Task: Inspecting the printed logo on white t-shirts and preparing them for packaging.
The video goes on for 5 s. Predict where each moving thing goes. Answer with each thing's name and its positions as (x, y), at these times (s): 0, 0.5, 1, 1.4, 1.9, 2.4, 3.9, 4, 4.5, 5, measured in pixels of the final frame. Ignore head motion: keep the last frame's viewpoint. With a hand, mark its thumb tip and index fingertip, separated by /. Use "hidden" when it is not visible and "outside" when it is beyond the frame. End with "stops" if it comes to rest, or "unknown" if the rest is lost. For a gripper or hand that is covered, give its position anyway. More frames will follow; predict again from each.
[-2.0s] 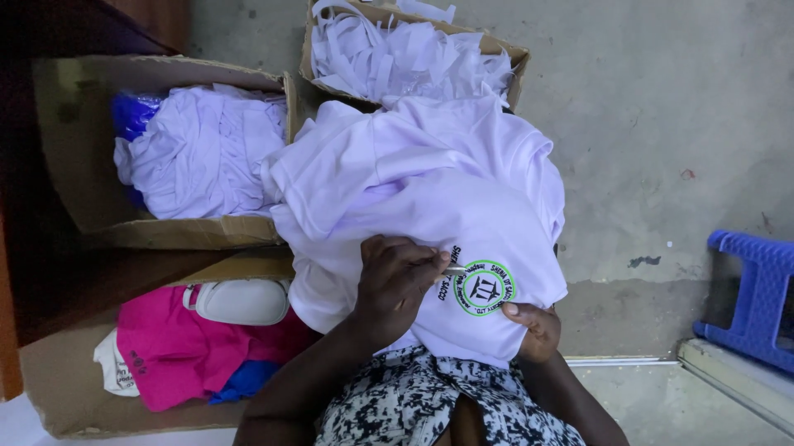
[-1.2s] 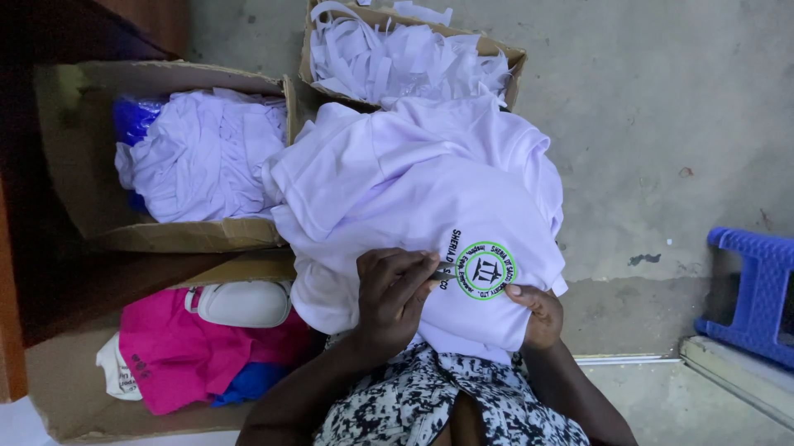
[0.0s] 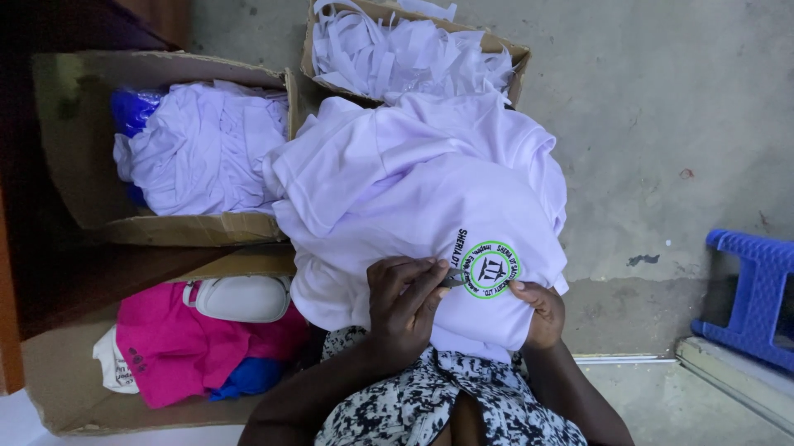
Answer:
small metal thread snips: (452, 278) (449, 275) (452, 272) (458, 298) (463, 283) stops
left hand: (442, 284)/(441, 264) (440, 276)/(447, 261) (443, 272)/(449, 262) (451, 301)/(453, 278) (446, 282)/(463, 274) (445, 285)/(462, 278) (451, 276)/(458, 282) (451, 277)/(458, 284) (448, 280)/(457, 281) (447, 283)/(459, 280)
right hand: (511, 289)/(501, 263) (509, 273)/(486, 253) (514, 279)/(501, 250) (514, 276)/(519, 243) (504, 256)/(505, 251) (503, 265)/(505, 253) (491, 273)/(493, 251) (488, 273)/(491, 251) (485, 274)/(487, 257) (495, 272)/(496, 252)

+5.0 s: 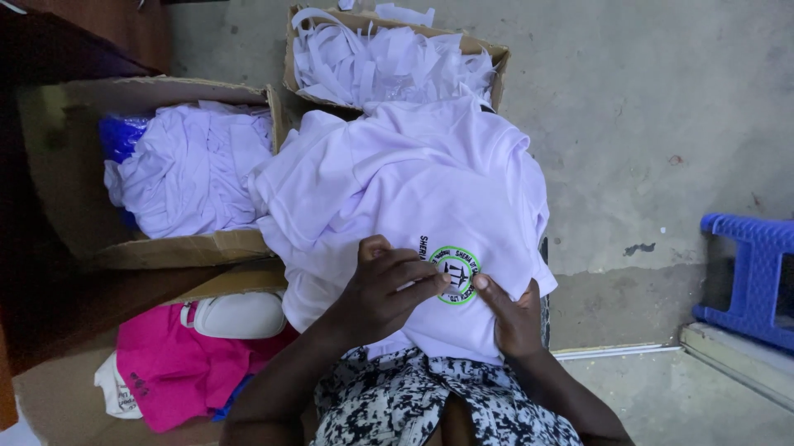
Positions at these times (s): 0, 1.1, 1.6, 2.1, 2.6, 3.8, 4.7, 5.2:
small metal thread snips: (444, 289) hidden (415, 275) stops
left hand: (429, 287)/(441, 283) (403, 286)/(407, 246) (411, 285)/(411, 244) (415, 284)/(414, 258) (415, 279)/(419, 264) (414, 286)/(416, 259) (412, 286)/(419, 260) (416, 279)/(421, 262)
right hand: (477, 272)/(478, 252) (462, 303)/(455, 245) (469, 284)/(455, 246) (473, 291)/(463, 259) (464, 289)/(457, 258) (495, 283)/(488, 259) (492, 294)/(484, 269) (490, 297)/(482, 270)

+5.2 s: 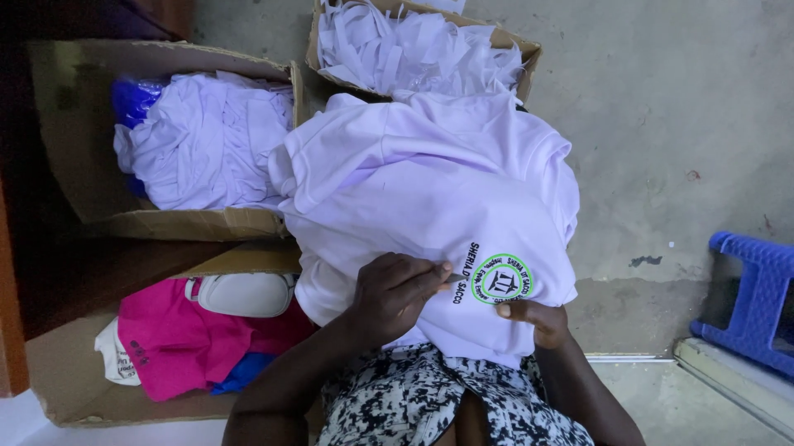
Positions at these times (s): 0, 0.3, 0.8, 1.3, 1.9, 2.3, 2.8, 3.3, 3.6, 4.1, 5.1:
left hand: (446, 283)/(453, 267) (445, 284)/(452, 268) (442, 287)/(448, 262) (444, 284)/(451, 260) (445, 278)/(451, 261) (444, 277)/(451, 260) (441, 277)/(449, 257) (442, 275)/(451, 263) (443, 281)/(450, 257) (412, 229)/(419, 211) (391, 250)/(395, 211)
right hand: (505, 303)/(499, 276) (504, 303)/(498, 276) (504, 304)/(497, 275) (503, 305)/(495, 274) (504, 305)/(496, 273) (508, 305)/(498, 271) (509, 305)/(499, 271) (501, 303)/(490, 266) (482, 297)/(469, 251) (491, 304)/(477, 259) (536, 313)/(512, 304)

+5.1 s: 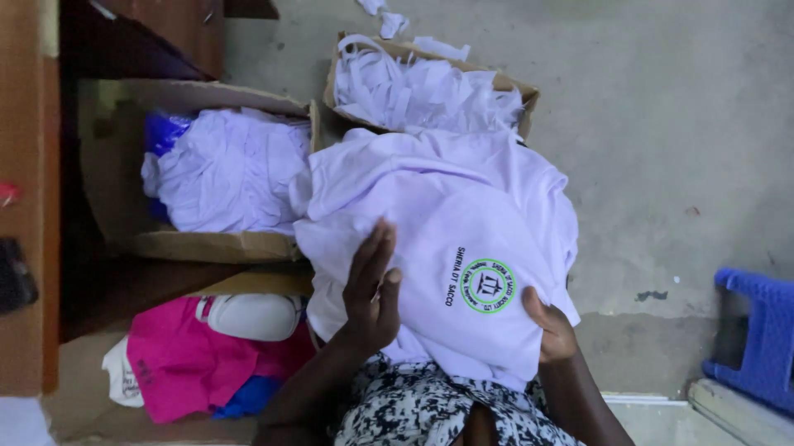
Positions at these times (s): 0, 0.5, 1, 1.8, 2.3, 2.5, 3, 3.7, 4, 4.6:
white t-shirt with green logo: (447, 248) (429, 245) (402, 240) (411, 316) (411, 316) (411, 316) hidden hidden hidden hidden
white t-shirt with green logo: (232, 171) (232, 171) (217, 184) (310, 211) (476, 215) (478, 227) (460, 254) (460, 251) (458, 252) (469, 247)
small metal thread snips: hidden hidden (265, 204) (315, 234) (382, 275) (372, 254) (417, 305) (483, 379) (467, 375) (479, 306)
left hand: (396, 275)/(401, 239) (293, 254)/(291, 236) (272, 204)/(278, 196) (370, 336)/(384, 331) (413, 276)/(401, 240) (395, 238)/(388, 208) (474, 393)/(474, 375) (462, 372)/(513, 342) (457, 379)/(497, 352) (473, 320)/(475, 300)

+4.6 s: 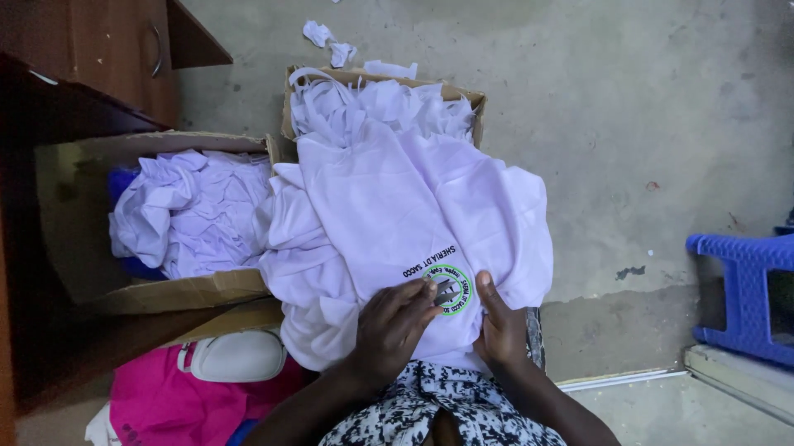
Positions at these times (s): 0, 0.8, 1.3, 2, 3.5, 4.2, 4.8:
small metal thread snips: (440, 292) (441, 290) (439, 285) (440, 291) (439, 283) (431, 309) (416, 300)
left hand: (439, 309)/(433, 286) (436, 297)/(439, 288) (436, 295)/(432, 280) (420, 290)/(433, 280) (427, 279)/(441, 277) (422, 313)/(425, 295) (411, 305)/(408, 286)
right hand: (483, 274)/(468, 249) (478, 273)/(461, 253) (476, 278)/(455, 256) (478, 280)/(453, 259) (470, 286)/(455, 264) (481, 318)/(479, 302) (469, 326)/(475, 305)

